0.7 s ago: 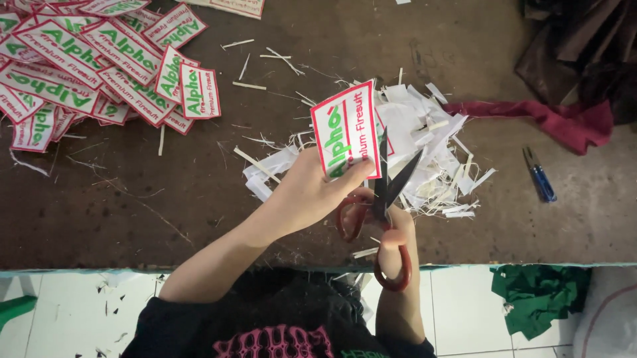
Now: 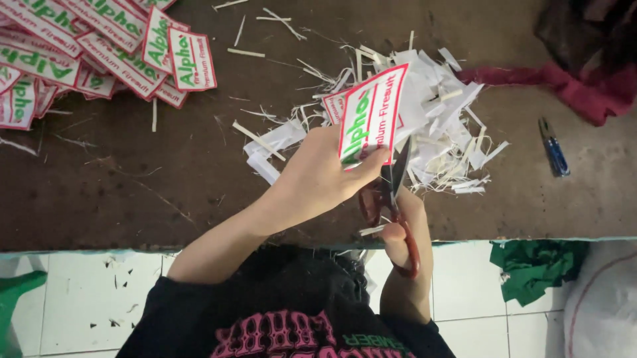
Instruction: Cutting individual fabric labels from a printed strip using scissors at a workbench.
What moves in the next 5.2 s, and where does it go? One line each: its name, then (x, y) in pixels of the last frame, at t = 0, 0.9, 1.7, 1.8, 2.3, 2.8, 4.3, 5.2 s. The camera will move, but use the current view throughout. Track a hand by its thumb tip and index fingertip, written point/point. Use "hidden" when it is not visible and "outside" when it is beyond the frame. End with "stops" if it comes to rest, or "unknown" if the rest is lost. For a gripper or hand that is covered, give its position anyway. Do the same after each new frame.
red-handled scissors: (391, 200) (380, 199) (387, 198) (392, 196) (418, 193) (426, 194) (422, 194) (410, 190)
red-bordered Alpha fabric label: (370, 117) (363, 116) (350, 124) (346, 133) (331, 158) (336, 159) (332, 163) (345, 168)
left hand: (386, 146)/(364, 164) (376, 151)/(359, 162) (379, 151)/(368, 158) (378, 156)/(368, 160) (374, 170)/(363, 180) (386, 172)/(386, 170) (370, 172)/(375, 155) (352, 165)/(353, 161)
right hand: (395, 238)/(363, 211) (379, 227)/(351, 212) (372, 226)/(378, 190) (364, 230)/(389, 174) (378, 232)/(429, 159) (383, 242)/(440, 166) (381, 235)/(432, 170) (373, 207)/(413, 167)

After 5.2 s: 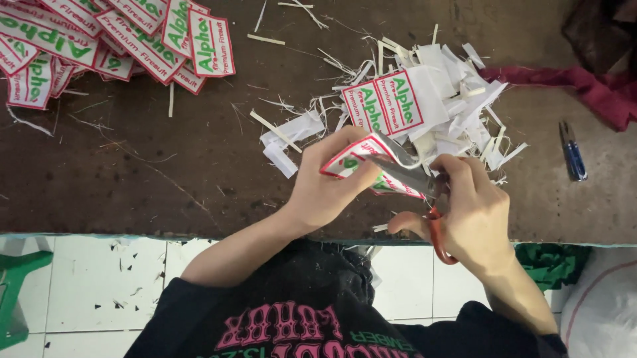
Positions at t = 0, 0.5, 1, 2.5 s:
red-handled scissors: (432, 189) (429, 187) (428, 187) (417, 187)
red-bordered Alpha fabric label: (370, 164) (375, 173) (374, 171) (372, 180)
left hand: (378, 161)/(379, 157) (385, 169)/(385, 168) (367, 158)/(373, 150) (373, 166)/(378, 162)
right hand: (392, 204)/(437, 165) (390, 202)/(432, 163) (391, 198)/(431, 164) (384, 201)/(419, 163)

